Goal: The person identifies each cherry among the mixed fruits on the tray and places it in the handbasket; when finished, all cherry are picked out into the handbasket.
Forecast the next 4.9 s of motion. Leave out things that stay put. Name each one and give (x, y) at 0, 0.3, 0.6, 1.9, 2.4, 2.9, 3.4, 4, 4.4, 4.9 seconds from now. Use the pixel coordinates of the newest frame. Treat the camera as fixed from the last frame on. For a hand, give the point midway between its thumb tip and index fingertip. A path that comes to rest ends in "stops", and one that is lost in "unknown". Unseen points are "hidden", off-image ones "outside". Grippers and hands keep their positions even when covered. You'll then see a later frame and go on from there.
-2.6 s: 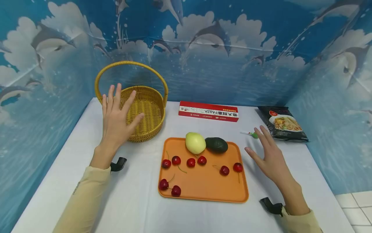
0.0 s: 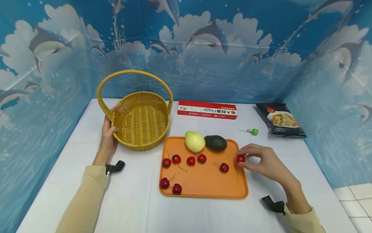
red cherry: (241, 159) (234, 149) (210, 139) (135, 115) stops
red cherry: (167, 162) (167, 162) (167, 162) (167, 162) (167, 162) (166, 164) (167, 159) (156, 135) (124, 131) (124, 131)
right hand: (244, 160) (238, 150) (213, 141) (170, 145) (169, 162) (169, 167) (170, 161) (159, 136) (164, 137) (180, 150)

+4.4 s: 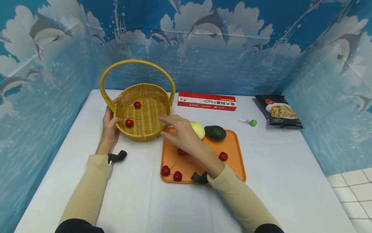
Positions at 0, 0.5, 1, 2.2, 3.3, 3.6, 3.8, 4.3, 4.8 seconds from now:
red cherry: (223, 156) (223, 156) hidden (219, 154) (166, 125) (155, 124) (133, 132) stops
right hand: (166, 126) (181, 139) (204, 147) (222, 156) (170, 125) (164, 121) (169, 122) (184, 136) (186, 149)

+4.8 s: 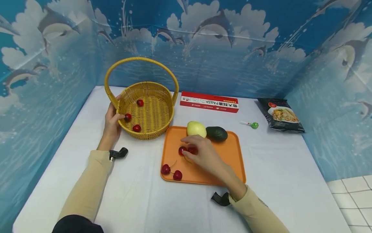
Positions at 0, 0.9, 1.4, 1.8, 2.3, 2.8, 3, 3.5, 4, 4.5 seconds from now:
red cherry: (182, 151) (177, 158) (177, 159) (176, 156) (167, 133) (152, 124) (144, 114) stops
right hand: (187, 148) (181, 159) (180, 160) (180, 157) (170, 134) (156, 124) (160, 124) (176, 134) (176, 149) (172, 165)

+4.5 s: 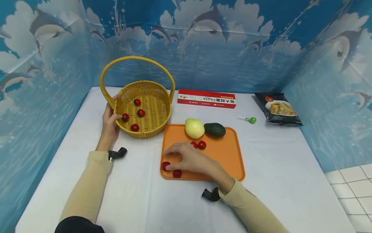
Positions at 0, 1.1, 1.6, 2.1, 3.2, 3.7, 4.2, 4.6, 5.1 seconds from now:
red cherry: (166, 166) (167, 157) (156, 132) (152, 125) (134, 120) stops
red cherry: (177, 173) (177, 173) (177, 173) (177, 173) (177, 173) (177, 173) (177, 173) (174, 166) (174, 158)
right hand: (171, 162) (171, 159) (160, 133) (157, 125) (173, 148) (178, 163) (177, 172) (177, 168) (177, 160)

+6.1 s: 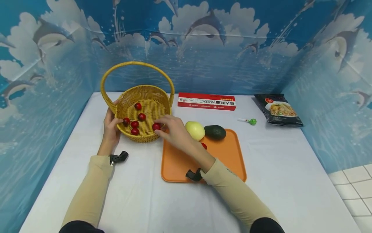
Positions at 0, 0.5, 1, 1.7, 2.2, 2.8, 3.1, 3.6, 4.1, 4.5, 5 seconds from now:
red cherry: (156, 127) (143, 122) stops
red cherry: (203, 146) (203, 146) (203, 146) (202, 148) (202, 155) (200, 153) (198, 152) (180, 136) (165, 123) (163, 121) (142, 133)
right hand: (160, 127) (173, 132) (197, 141) (207, 149) (203, 158) (202, 155) (199, 154) (182, 137) (168, 124) (168, 122) (180, 134)

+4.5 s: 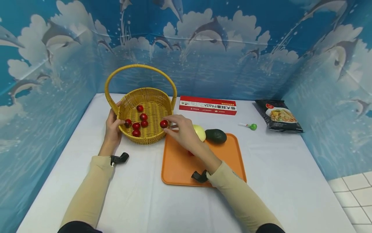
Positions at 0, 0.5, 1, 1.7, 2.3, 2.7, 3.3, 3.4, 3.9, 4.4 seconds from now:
red cherry: (164, 124) (143, 135) stops
red cherry: (191, 153) (191, 153) (191, 153) (188, 156) (187, 166) (188, 158) (170, 131) (166, 125) (154, 118) (154, 118)
right hand: (169, 124) (182, 136) (195, 148) (195, 159) (190, 167) (191, 160) (172, 132) (169, 126) (170, 121) (197, 125)

